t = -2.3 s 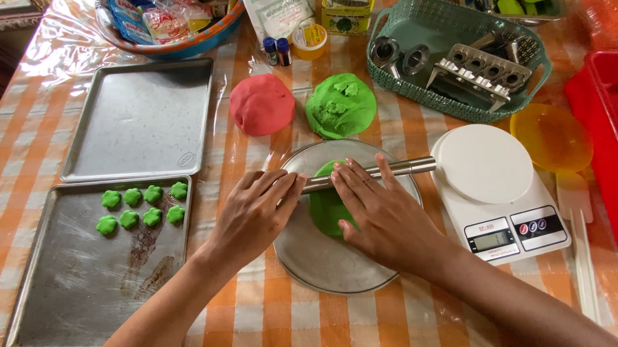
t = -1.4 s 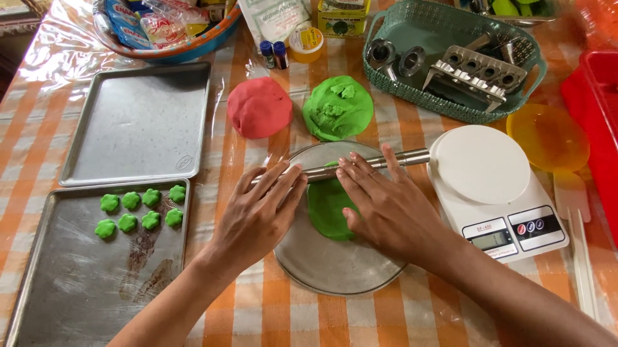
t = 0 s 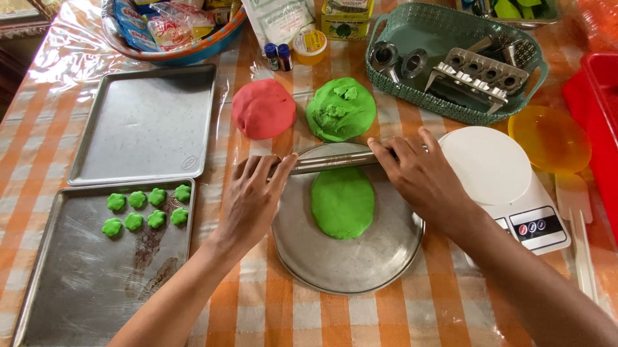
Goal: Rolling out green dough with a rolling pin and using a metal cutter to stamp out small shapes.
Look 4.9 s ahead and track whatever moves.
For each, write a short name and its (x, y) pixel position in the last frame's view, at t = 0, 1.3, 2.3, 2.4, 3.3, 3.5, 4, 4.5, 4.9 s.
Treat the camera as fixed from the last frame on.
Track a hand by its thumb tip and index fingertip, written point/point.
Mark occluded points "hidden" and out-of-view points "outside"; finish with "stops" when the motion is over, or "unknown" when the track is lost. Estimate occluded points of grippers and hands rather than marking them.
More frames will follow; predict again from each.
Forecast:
steel rolling pin: (340, 161) (351, 229) (360, 208) (361, 207) (354, 184) (353, 184) (347, 171) (345, 167) (343, 166)
left hand: (266, 183)/(293, 158) (316, 245)/(281, 233) (316, 239)/(282, 207) (317, 234)/(281, 204) (319, 235)/(287, 197) (319, 232)/(286, 197) (319, 235)/(287, 201) (318, 232)/(286, 204) (319, 225)/(294, 210)
right hand: (403, 166)/(372, 139) (406, 234)/(388, 194) (335, 281)/(341, 200) (335, 286)/(341, 205) (330, 237)/(336, 173) (327, 245)/(336, 180) (333, 219)/(341, 160) (366, 187)/(351, 157) (394, 171)/(359, 146)

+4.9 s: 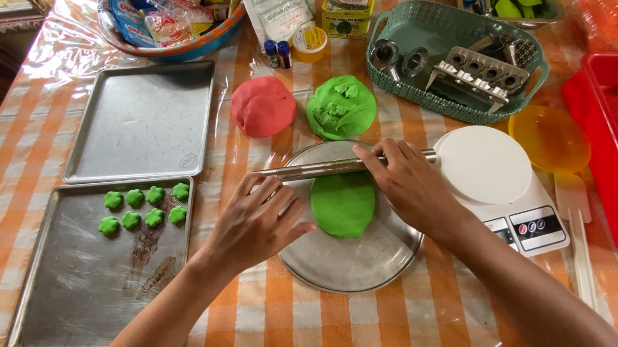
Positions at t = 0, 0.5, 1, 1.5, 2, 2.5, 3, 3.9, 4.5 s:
steel rolling pin: (343, 166) (338, 168) outside outside hidden hidden hidden hidden hidden
metal cookie cutter with black handle: (487, 66) (487, 66) (487, 66) (487, 66) (487, 66) (488, 44) (328, 185) (355, 197) (351, 195)
left hand: (319, 225)/(293, 210) (306, 211)/(309, 203) (313, 215)/(317, 204) (317, 215)/(320, 204) (319, 213)/(323, 201) (316, 205)/(316, 202) (297, 194)/(299, 163) (297, 198)/(298, 163) (295, 199)/(301, 174)
right hand: (394, 171)/(359, 146) (365, 187)/(370, 169) outside outside (592, 74)/(598, 65) (495, 71)/(506, 51) (347, 217)/(333, 200) (354, 184)/(348, 167) (348, 183)/(349, 169)

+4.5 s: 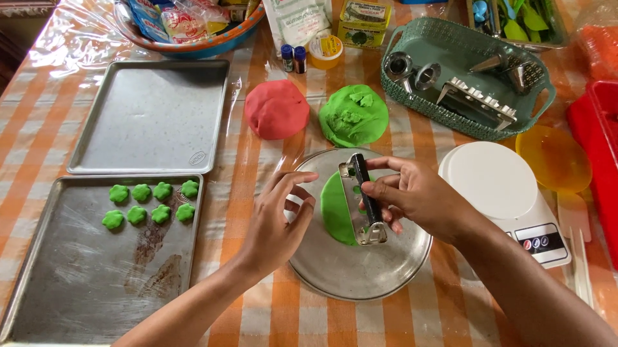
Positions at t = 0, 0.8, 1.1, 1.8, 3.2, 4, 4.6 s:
left hand: (309, 200)/(317, 176) (311, 201)/(318, 182) (311, 202)/(319, 181) (310, 203)/(319, 182) (310, 203)/(319, 182) (316, 212)/(337, 189) (324, 217)/(363, 187)
right hand: (364, 188)/(362, 174) (354, 190)/(357, 170) (354, 191)/(356, 173) (353, 195)/(356, 175) (353, 195)/(356, 175) (353, 199)/(358, 163) (351, 195)/(354, 151)

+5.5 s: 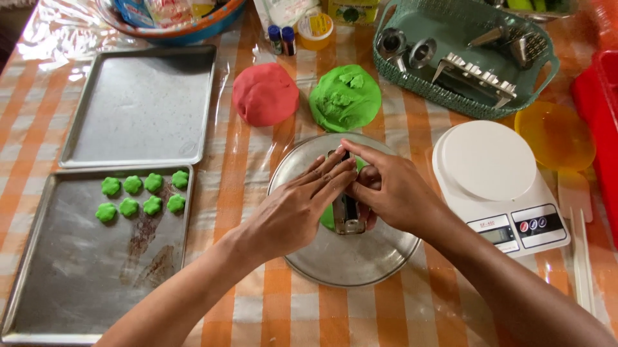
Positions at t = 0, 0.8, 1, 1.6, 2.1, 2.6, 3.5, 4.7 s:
left hand: (323, 192)/(356, 166) (322, 273)/(307, 179) (323, 270)/(307, 177) (322, 273)/(306, 178) (324, 273)/(305, 179) (326, 273)/(309, 180) (327, 271)/(308, 178) (372, 236)/(357, 157)
right hand: (345, 184)/(340, 137) (337, 177)/(345, 150) (339, 177)/(345, 151) (339, 176)/(346, 151) (339, 175)/(346, 149) (339, 173)/(345, 150) (340, 176)/(348, 152) (366, 169)/(361, 150)

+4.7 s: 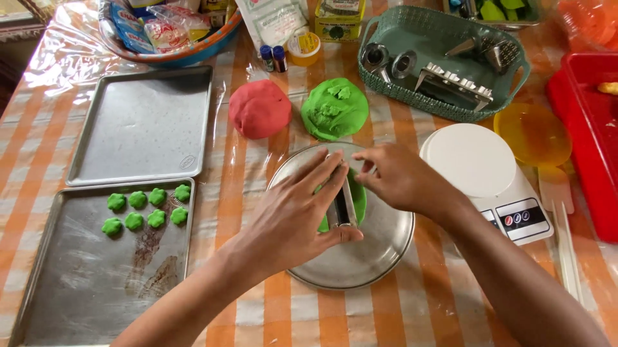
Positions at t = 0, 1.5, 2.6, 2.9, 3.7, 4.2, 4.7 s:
metal cookie cutter with black handle: (340, 198) (342, 195) (339, 195) (337, 196) (334, 197) (329, 197) (326, 199)
flat piece of green dough: (358, 200) (369, 203) (363, 237) stops
green dough scrap: hidden hidden (315, 215) (313, 204) (307, 197) (308, 191) (308, 186)
left hand: (362, 237)/(344, 164) (349, 234)/(344, 176) (348, 232)/(342, 171) (325, 251)/(308, 190) (292, 207)/(301, 198) (310, 204)/(303, 185) (307, 195)/(306, 178)
right hand: (355, 175)/(350, 158) (376, 211)/(364, 198) (379, 209)/(356, 198) (322, 201)/(320, 164) (327, 191)/(324, 168) (326, 181)/(324, 170) (328, 181)/(326, 173)

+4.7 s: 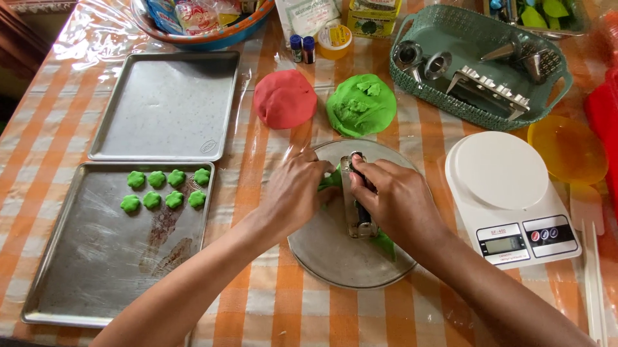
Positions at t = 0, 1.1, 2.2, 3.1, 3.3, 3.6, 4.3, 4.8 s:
flat piece of green dough: (385, 242) (385, 242) (381, 165) (523, 156) (521, 156) (537, 143) (557, 141) (533, 157)
green dough scrap: (330, 180) (326, 184) (351, 163) hidden hidden hidden hidden hidden
left hand: (329, 189)/(329, 172) (316, 177)/(331, 158) (363, 173)/(359, 156) (348, 172)/(355, 164) (346, 174)/(352, 166) (427, 226)/(416, 231) (530, 279)/(529, 233) (478, 223)/(493, 200)
right hand: (353, 178)/(352, 169) (405, 224)/(392, 197) (380, 182)/(355, 138) (521, 151)/(513, 141) (522, 151)/(512, 143) (539, 142)/(538, 131) (549, 139)/(546, 128) (529, 150)/(525, 152)

